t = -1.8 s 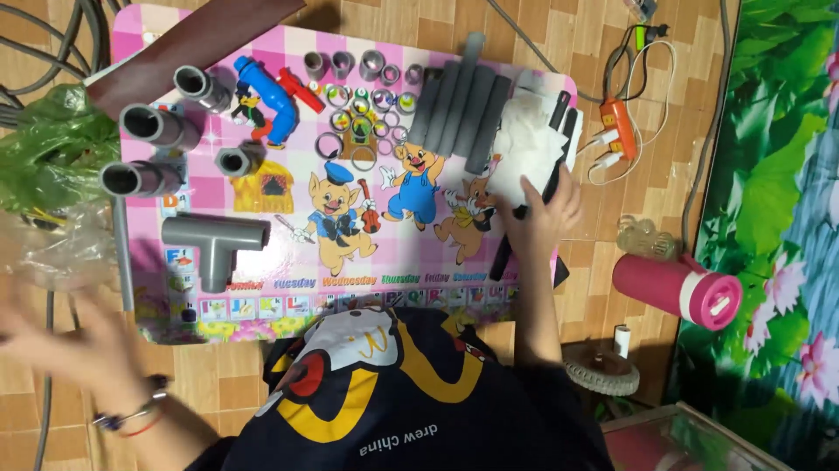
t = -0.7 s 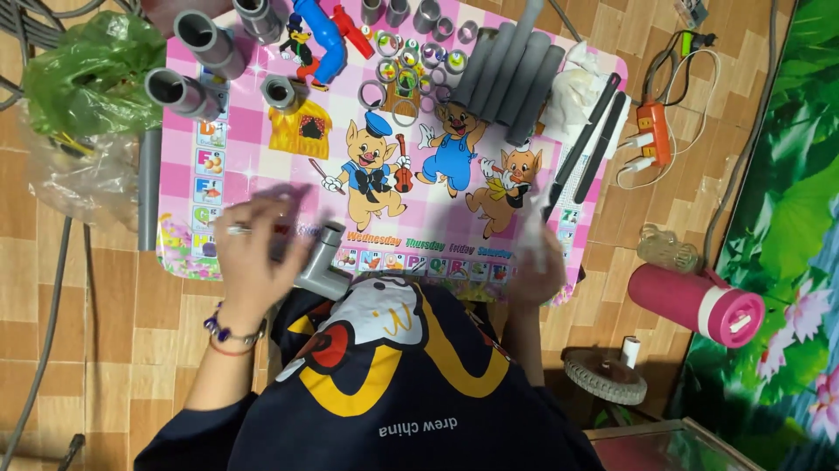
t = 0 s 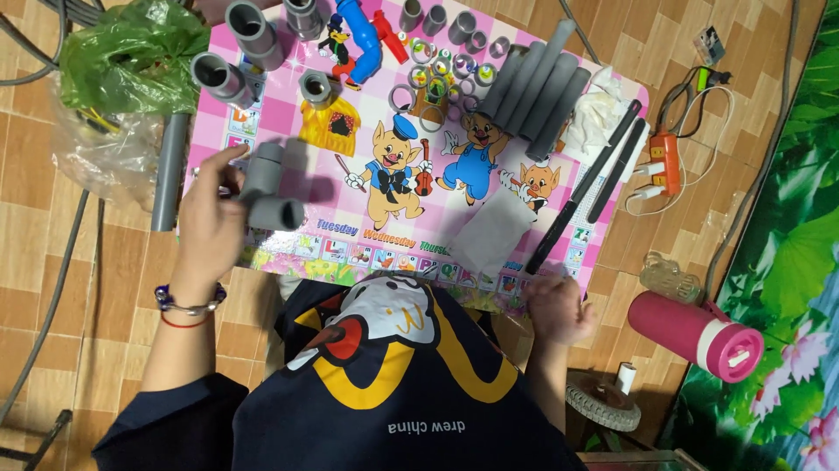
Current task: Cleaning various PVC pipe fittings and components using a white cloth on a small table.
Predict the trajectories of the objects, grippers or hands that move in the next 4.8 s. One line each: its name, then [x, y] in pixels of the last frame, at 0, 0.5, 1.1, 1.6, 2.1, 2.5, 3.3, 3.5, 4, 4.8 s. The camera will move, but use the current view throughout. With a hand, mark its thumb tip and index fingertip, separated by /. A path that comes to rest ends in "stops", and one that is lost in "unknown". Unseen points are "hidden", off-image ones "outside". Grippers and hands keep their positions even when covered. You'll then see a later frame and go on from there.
gray PVC tee fitting: [264, 194] [252, 115] [274, 82] [272, 87] [257, 104] [276, 86] [269, 147] [266, 134] [263, 139] [257, 151]
white wiping cloth: [493, 232] [493, 232] [493, 232] [493, 232] [493, 232] [493, 232] [493, 232] [493, 232] [542, 192] [473, 181]
left hand: [240, 211]/[251, 150] [269, 146]/[228, 109] [286, 107]/[244, 60] [271, 112]/[245, 65] [273, 123]/[228, 103] [286, 97]/[247, 76] [244, 145]/[219, 114] [244, 132]/[202, 100] [285, 164]/[229, 118] [272, 183]/[235, 136]
right hand: [594, 307]/[559, 304] [611, 317]/[559, 314] [615, 313]/[567, 312] [617, 313]/[569, 309] [616, 315]/[570, 306] [617, 312]/[569, 308] [611, 312]/[565, 299] [530, 277]/[518, 275] [514, 214]/[538, 185] [491, 213]/[486, 203]

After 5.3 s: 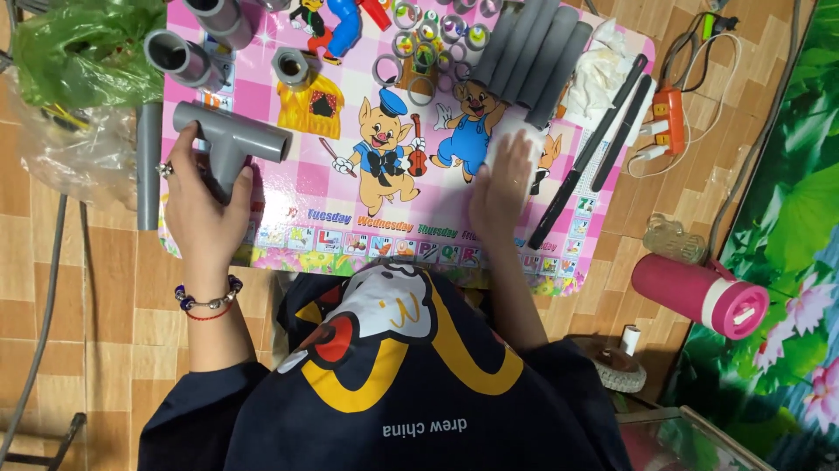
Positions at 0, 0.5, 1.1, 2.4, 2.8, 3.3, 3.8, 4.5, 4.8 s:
gray PVC tee fitting: [231, 143] [231, 140] [233, 144] [229, 138] [161, 142] outside outside [3, 260] [30, 240]
white wiping cloth: [515, 141] [486, 117] [373, 176] [348, 169] [553, 201] [394, 156] [176, 161] [521, 177] [532, 152]
left hand: [248, 171]/[193, 122] [247, 171]/[194, 125] [247, 175]/[198, 129] [242, 173]/[194, 123] [166, 164]/[126, 130] outside outside outside [39, 270]/[1, 219]
right hand: [487, 164]/[504, 131] [470, 149]/[468, 115] [403, 222]/[403, 192] [357, 213]/[358, 167] [520, 222]/[546, 192] [357, 204]/[373, 156] [190, 221]/[165, 192] [551, 198]/[537, 190] [495, 182]/[513, 147]

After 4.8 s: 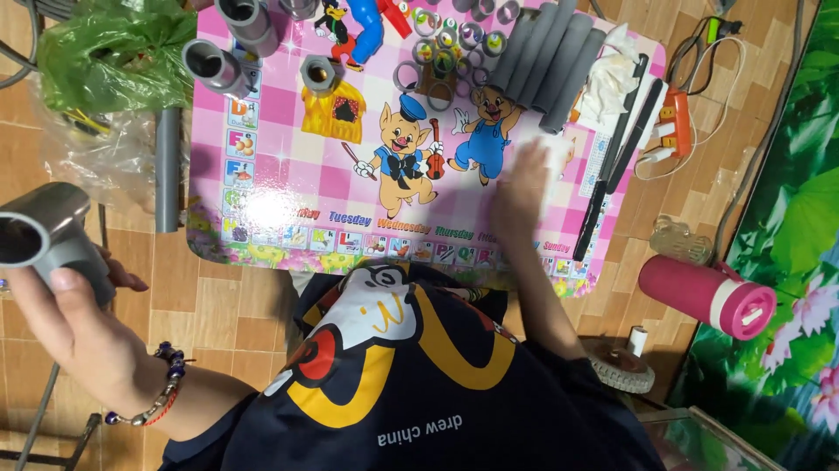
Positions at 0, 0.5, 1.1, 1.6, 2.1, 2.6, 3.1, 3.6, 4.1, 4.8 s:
gray PVC tee fitting: [50, 239] [41, 245] [44, 248] [52, 221] [50, 219] [46, 213] [3, 281] outside [151, 230] [250, 130]
white wiping cloth: [540, 152] [223, 195] [579, 164] [526, 137] [499, 123] [328, 158] [94, 200] [260, 148] [68, 261] [563, 162]
left hand: [58, 268]/[22, 219] [54, 277]/[18, 229] [42, 277]/[37, 240] [56, 263]/[44, 219] [61, 260]/[28, 213] [53, 258]/[27, 207] [14, 340]/outside [10, 336]/outside [162, 291]/[95, 218] [274, 160]/[242, 116]
right hand: [503, 182]/[520, 147] [217, 242]/[199, 231] [555, 196]/[557, 189] [496, 156]/[508, 129] [472, 147]/[469, 122] [330, 204]/[304, 185] [120, 220]/[102, 214] [286, 194]/[249, 176] [184, 194]/[156, 194] [597, 176]/[594, 157]

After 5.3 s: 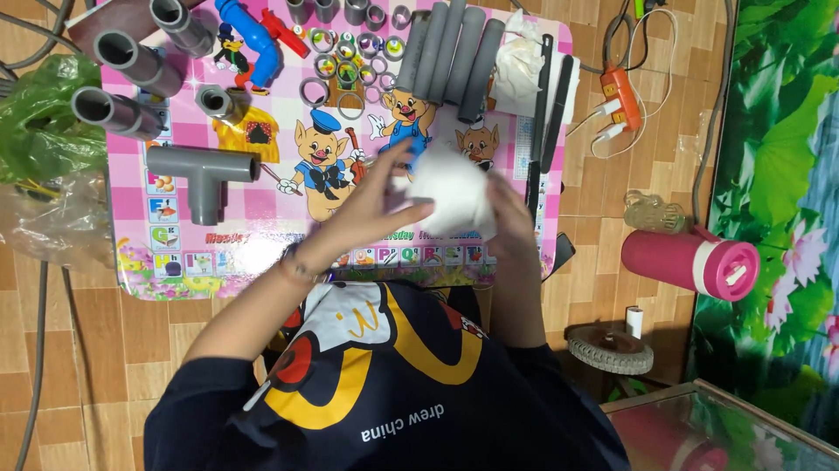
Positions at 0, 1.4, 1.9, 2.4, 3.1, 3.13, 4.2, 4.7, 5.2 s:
white wiping cloth: [448, 191] [582, 124] [530, 121] stops
long black hacksaw blade with handle: [539, 131] [612, 126] [542, 120] [531, 131] stops
left hand: [435, 210]/[416, 148] [523, 152]/[540, 142] [499, 177]/[516, 155] [425, 176]/[471, 165] [119, 170]/[164, 105] [117, 165]/[158, 102] [318, 100]/[330, 98] [353, 17]/outside outside
right hand: [498, 182]/[484, 177] [588, 190]/[589, 189] [521, 184]/[538, 196] [494, 172]/[475, 134] [599, 155]/[594, 109] [606, 152]/[600, 112] [458, 122]/[443, 132] [458, 130]/[450, 128] [454, 130]/[446, 128]

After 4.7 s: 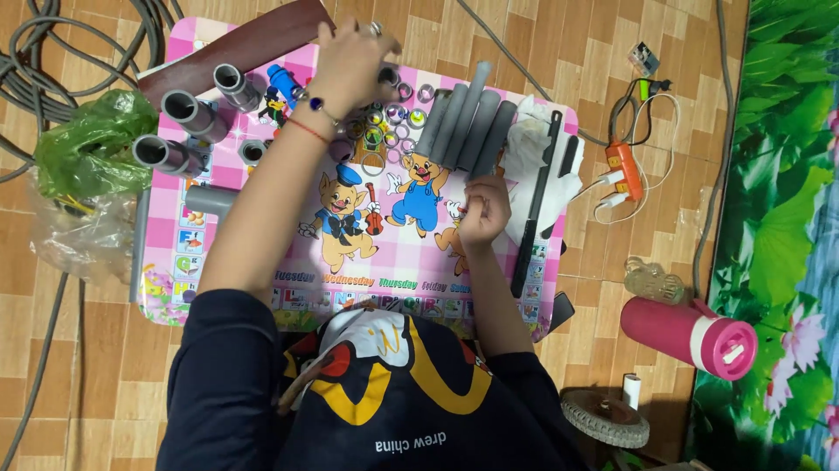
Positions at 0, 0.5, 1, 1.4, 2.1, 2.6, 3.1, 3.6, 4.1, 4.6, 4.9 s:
left hand: [389, 93]/[391, 50] [387, 35]/outside [342, 126]/[350, 123] [394, 147]/[400, 130] [420, 359]/[428, 343] [374, 178]/[394, 184] [406, 211]/[424, 243] [279, 353]/[285, 373] [306, 348]/[303, 335] [271, 383]/[256, 393] [155, 171]/[122, 146]
right hand: [474, 194]/[468, 192] [471, 193]/[465, 192] [494, 183]/[478, 188] [490, 183]/[473, 188] [466, 183]/[450, 196] [463, 207]/[461, 211] [476, 241]/[420, 242] [475, 213]/[438, 217] [476, 217]/[433, 217] [468, 211]/[428, 213] [463, 217]/[422, 219]

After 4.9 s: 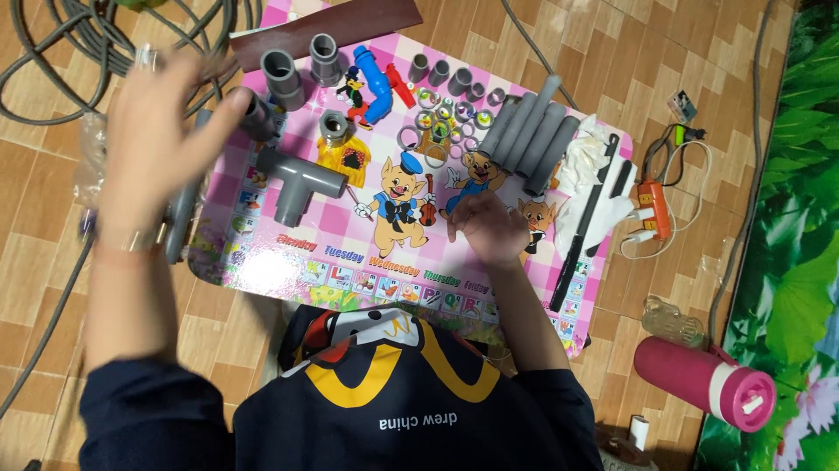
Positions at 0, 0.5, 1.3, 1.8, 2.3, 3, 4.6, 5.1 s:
left hand: [251, 115]/[226, 86] [311, 97]/[289, 60] [308, 95]/[289, 57] [300, 96]/[285, 52] [461, 223]/[472, 209] [478, 233]/[462, 242] [478, 242]/[472, 244] [339, 354]/[338, 330]
right hand: [512, 211]/[474, 206] [513, 216]/[474, 209] [509, 216]/[472, 209] [507, 215]/[473, 209] [477, 248]/[459, 244] [421, 285]/[427, 285] [425, 281]/[430, 282] [738, 454]/[743, 449]

